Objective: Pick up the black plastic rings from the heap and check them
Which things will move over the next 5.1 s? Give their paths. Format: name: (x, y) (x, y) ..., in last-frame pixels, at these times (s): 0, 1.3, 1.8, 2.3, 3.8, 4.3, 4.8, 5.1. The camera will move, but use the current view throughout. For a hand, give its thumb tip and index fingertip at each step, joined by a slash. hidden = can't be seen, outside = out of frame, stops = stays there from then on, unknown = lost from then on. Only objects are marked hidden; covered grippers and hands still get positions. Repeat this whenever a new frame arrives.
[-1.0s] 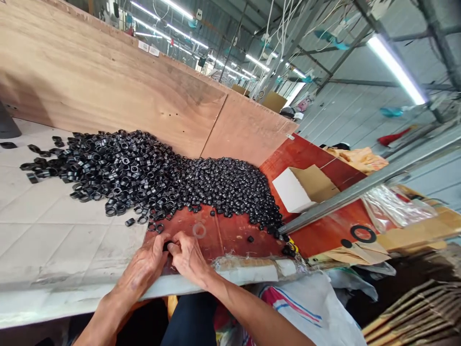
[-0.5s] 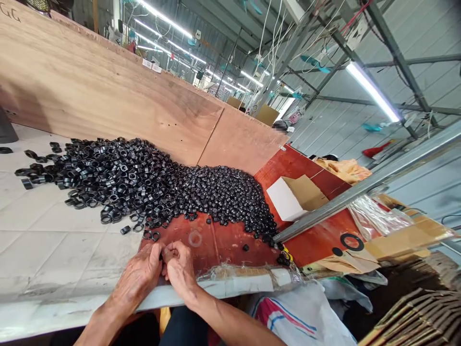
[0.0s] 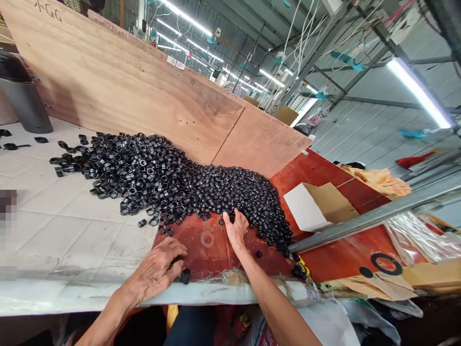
black plastic ring: (185, 276) (178, 269) hidden hidden hidden hidden hidden hidden
left hand: (179, 259)/(188, 260) (186, 271)/(189, 272) (181, 290)/(181, 298) (165, 260)/(164, 253) (167, 253)/(163, 245) stops
right hand: (226, 212)/(234, 209) (194, 260)/(188, 250) (185, 244)/(181, 237) (188, 251)/(182, 246) (172, 247)/(168, 245) (171, 246)/(170, 248) (172, 246)/(170, 252) (172, 247)/(169, 255)

